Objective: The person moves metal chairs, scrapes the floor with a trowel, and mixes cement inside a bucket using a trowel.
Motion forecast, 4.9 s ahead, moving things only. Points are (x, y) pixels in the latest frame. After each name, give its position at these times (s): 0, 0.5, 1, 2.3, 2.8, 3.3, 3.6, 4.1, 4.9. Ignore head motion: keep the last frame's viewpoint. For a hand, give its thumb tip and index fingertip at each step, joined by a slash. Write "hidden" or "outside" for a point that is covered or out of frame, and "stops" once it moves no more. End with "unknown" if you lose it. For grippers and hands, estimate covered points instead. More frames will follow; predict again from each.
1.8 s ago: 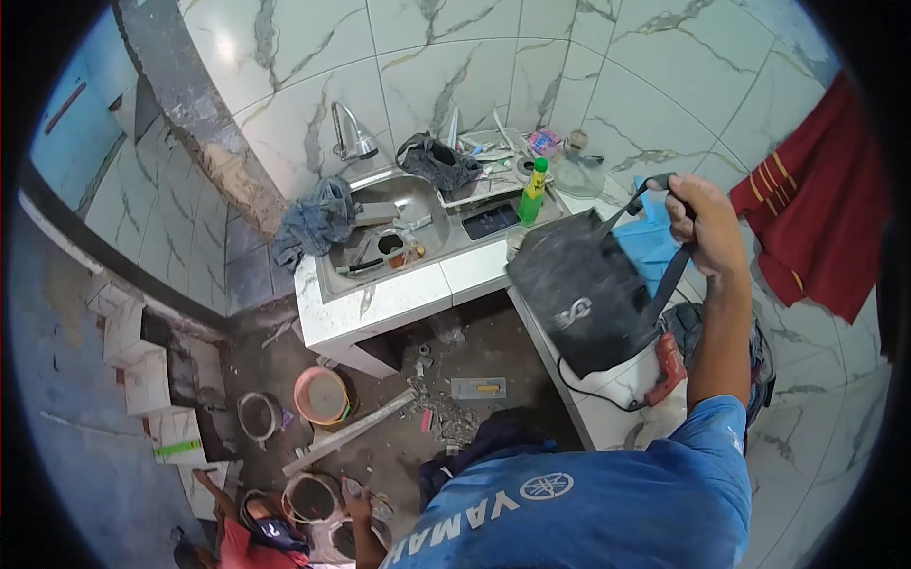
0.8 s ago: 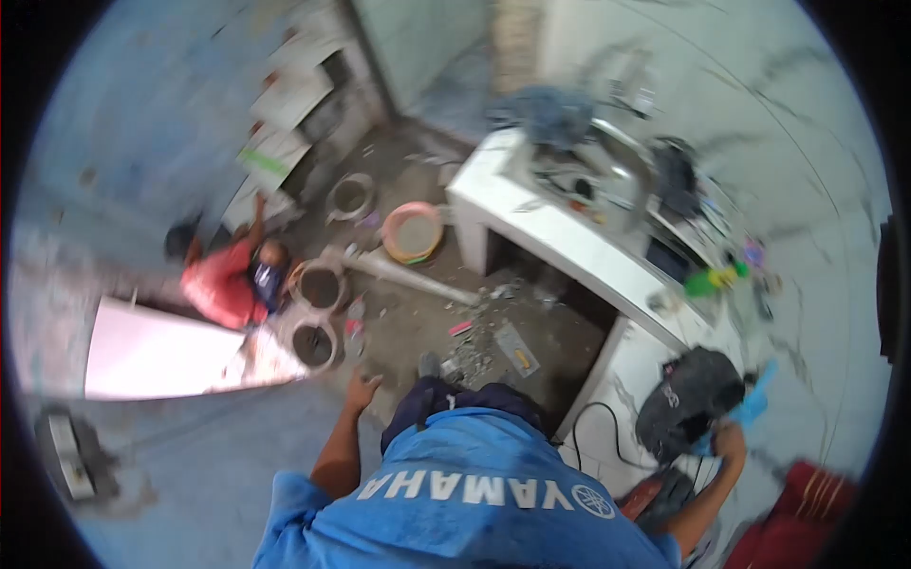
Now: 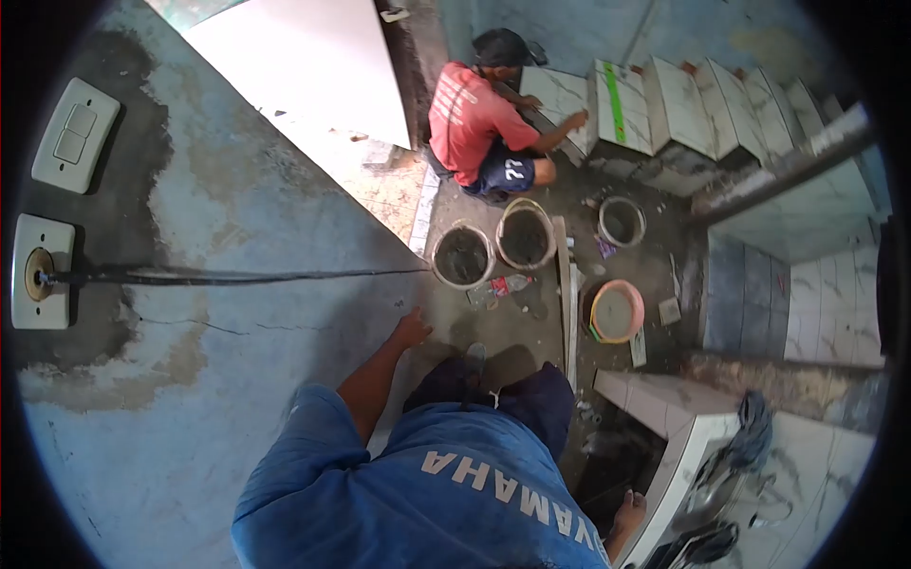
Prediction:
left hand: (434, 329)/(420, 309) (477, 292)/(464, 291) (419, 143)/(408, 151) (285, 191)/(287, 205) (321, 191)/(326, 196) (293, 198)/(301, 206) (301, 181)/(309, 186) (256, 187)/(261, 192) (200, 203)/(203, 207)
right hand: (630, 493)/(635, 496) (680, 332)/(683, 329) (669, 232)/(680, 240) (307, 78)/(308, 80) (270, 121)/(269, 123) (252, 133)/(253, 135) (246, 132)/(247, 134) (236, 129)/(237, 131) (217, 125)/(218, 122)

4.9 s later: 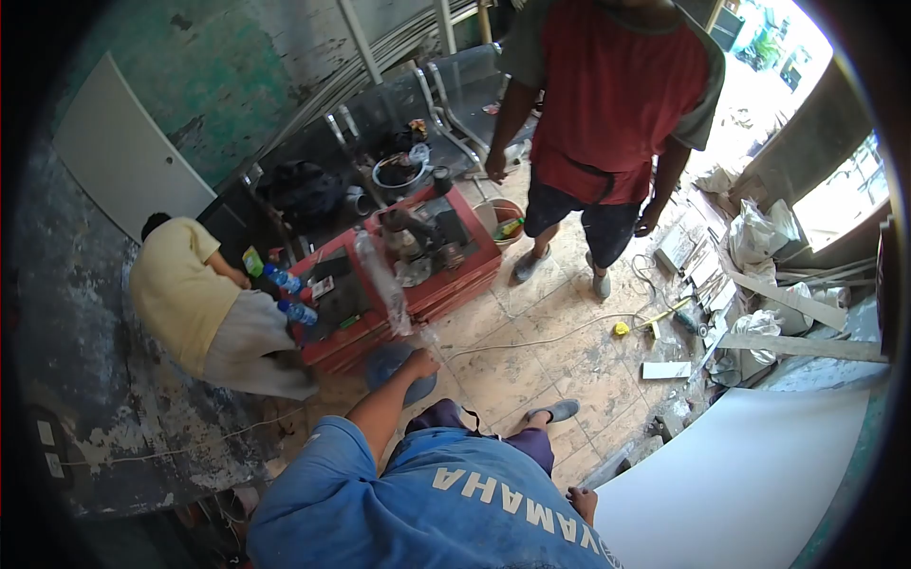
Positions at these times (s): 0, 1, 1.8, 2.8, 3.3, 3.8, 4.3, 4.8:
left hand: (440, 367)/(431, 367) (615, 285)/(605, 282) (646, 197)/(641, 206) (563, 101)/(560, 108) (567, 96)/(568, 103) (475, 121)/(459, 125) (414, 125)/(394, 128) (411, 126)/(408, 128)
right hand: (573, 488)/(573, 495) (714, 328)/(715, 329) (709, 145)/(709, 146) (601, 71)/(600, 73) (514, 38)/(509, 37) (472, 58)/(458, 53) stops

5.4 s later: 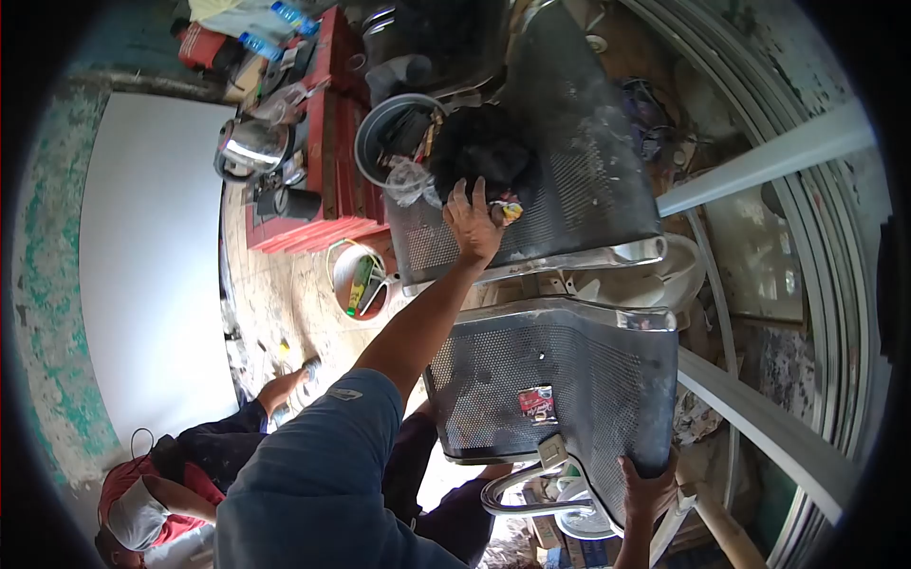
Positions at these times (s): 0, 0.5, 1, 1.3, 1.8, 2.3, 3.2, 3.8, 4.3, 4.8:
left hand: (498, 212)/(486, 185) (457, 384)/(472, 343) (450, 374)/(471, 343) (452, 389)/(473, 341) (456, 393)/(475, 342) (458, 395)/(470, 340) unknown

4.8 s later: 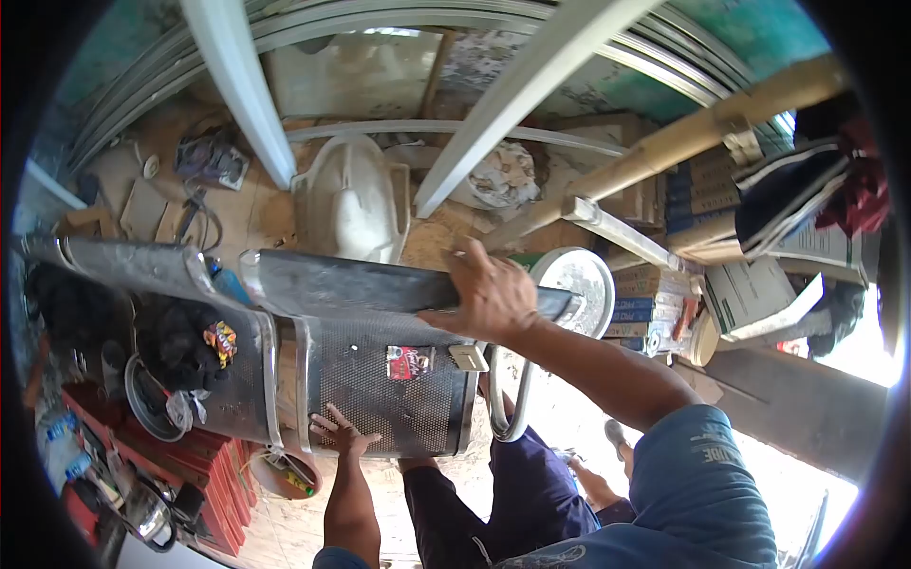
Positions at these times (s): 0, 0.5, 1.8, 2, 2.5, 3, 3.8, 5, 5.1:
left hand: (378, 437)/(324, 407) (367, 456)/(338, 437) outside/(438, 565) (454, 567)/(445, 558) (590, 530)/(580, 521) (592, 558)/(582, 552) outside outside outside
right hand: (429, 318)/(453, 248) (486, 336)/(478, 258) (637, 502)/(643, 477) (647, 503)/(650, 485) (683, 489)/(682, 476) (682, 478)/(682, 469) (625, 536)/(623, 525) outside outside

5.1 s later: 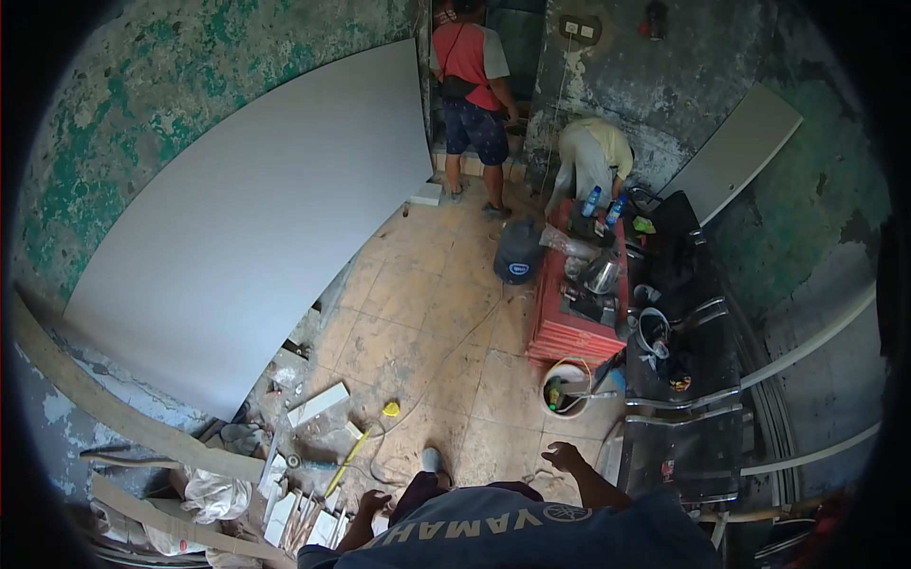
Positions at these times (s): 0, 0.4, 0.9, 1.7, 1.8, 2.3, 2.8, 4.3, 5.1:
left hand: (391, 498)/(384, 494) (347, 395)/(341, 395) (368, 314)/(362, 315) (355, 222)/(346, 226) (356, 200)/(349, 206) (385, 190)/(376, 194) (377, 172)/(372, 179) (349, 299)/(358, 309) (391, 280)/(400, 285)
right hand: (541, 454)/(550, 445) (521, 384)/(531, 381) (511, 270)/(520, 272) (497, 71)/(504, 73) (495, 71)/(500, 74) (481, 176)/(485, 181) (422, 142)/(427, 144) (263, 275)/(261, 281) (292, 330)/(291, 344)

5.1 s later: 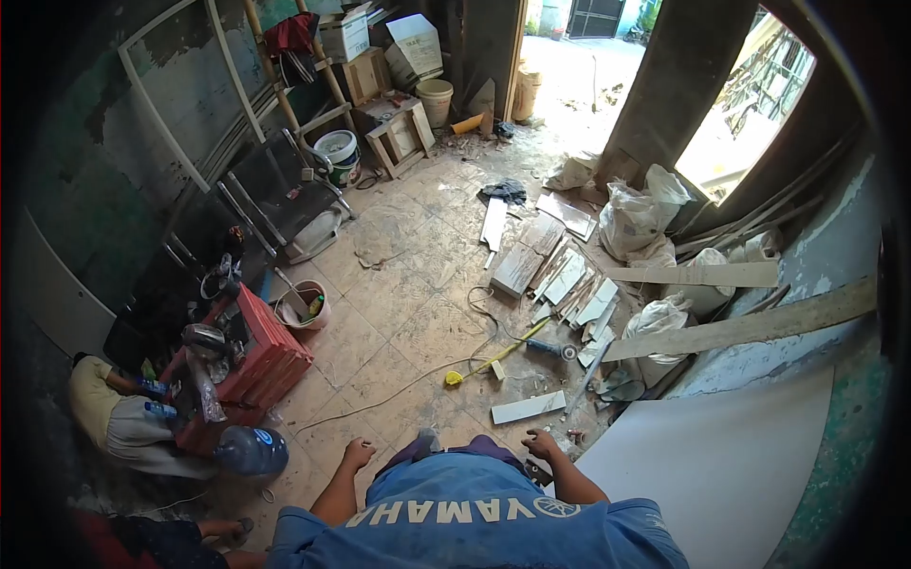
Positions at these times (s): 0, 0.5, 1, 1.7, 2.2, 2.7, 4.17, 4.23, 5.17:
left hand: (376, 449)/(370, 444) (357, 443)/(354, 443) (389, 467)/(380, 470) (423, 561)/(418, 563) outside outside outside outside outside
right hand: (521, 442)/(527, 431) (507, 368)/(510, 359) (504, 349)/(504, 344) (423, 414)/(419, 408) (324, 490)/(317, 484) (266, 508)/(259, 496) unknown

